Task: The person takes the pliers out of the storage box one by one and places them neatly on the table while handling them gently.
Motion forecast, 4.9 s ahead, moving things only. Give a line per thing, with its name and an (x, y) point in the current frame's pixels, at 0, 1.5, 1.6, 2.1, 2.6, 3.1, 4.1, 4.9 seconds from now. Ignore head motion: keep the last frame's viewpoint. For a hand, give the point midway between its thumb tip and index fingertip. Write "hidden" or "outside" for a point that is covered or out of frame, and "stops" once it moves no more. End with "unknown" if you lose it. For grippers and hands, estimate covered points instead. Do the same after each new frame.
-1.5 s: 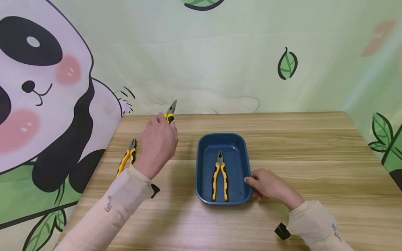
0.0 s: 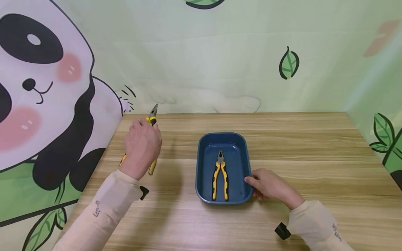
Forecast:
yellow and black long-nose pliers: (150, 125) (149, 130) (149, 130) (151, 133) (153, 136) (153, 139) (156, 143) (158, 148)
left hand: (152, 127) (152, 131) (152, 131) (154, 133) (155, 137) (155, 138) (158, 143) (160, 147)

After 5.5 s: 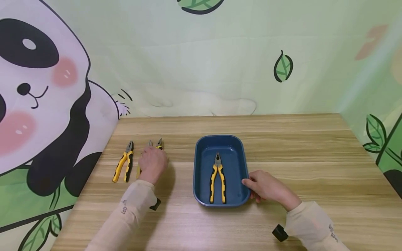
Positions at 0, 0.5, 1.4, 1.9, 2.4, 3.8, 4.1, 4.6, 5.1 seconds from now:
left hand: (157, 151) (160, 154) (162, 156) (163, 156) (164, 157) stops

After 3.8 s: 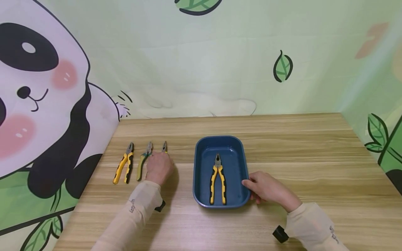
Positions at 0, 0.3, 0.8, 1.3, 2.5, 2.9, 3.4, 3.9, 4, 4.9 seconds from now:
left hand: (166, 159) (166, 160) (167, 159) (166, 159) (167, 152) (169, 147) (169, 141) (167, 135) (166, 134) (162, 125)

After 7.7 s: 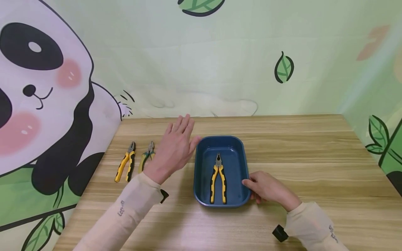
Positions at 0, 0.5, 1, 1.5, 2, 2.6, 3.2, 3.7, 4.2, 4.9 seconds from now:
left hand: (195, 129) (204, 131) (212, 133) (220, 133) (224, 134) (225, 136) (222, 141) (220, 146) (218, 159) (217, 172)

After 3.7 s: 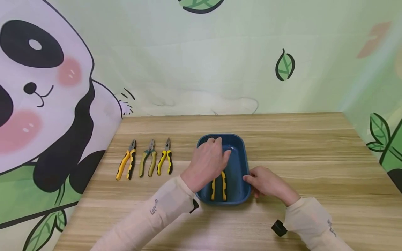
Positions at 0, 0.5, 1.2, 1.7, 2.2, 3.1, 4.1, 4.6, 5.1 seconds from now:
left hand: (220, 144) (218, 157) (218, 170) (217, 170) (219, 171) (219, 175) (220, 174) (221, 167) (221, 162)

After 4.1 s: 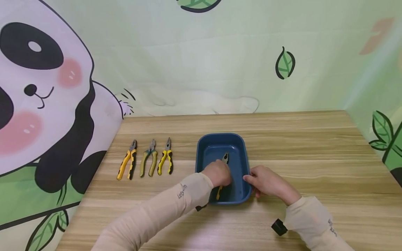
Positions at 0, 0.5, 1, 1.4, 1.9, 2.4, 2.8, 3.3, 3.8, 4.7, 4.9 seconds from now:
orange-yellow and black combination pliers: (221, 175) (219, 173) (218, 171) (217, 168) (215, 166) (214, 166) (214, 166) (214, 166) (214, 166) (211, 160) (211, 159)
left hand: (220, 173) (221, 167) (221, 162) (220, 158) (216, 160) (214, 160) (215, 160) (215, 160) (215, 160) (214, 155) (214, 153)

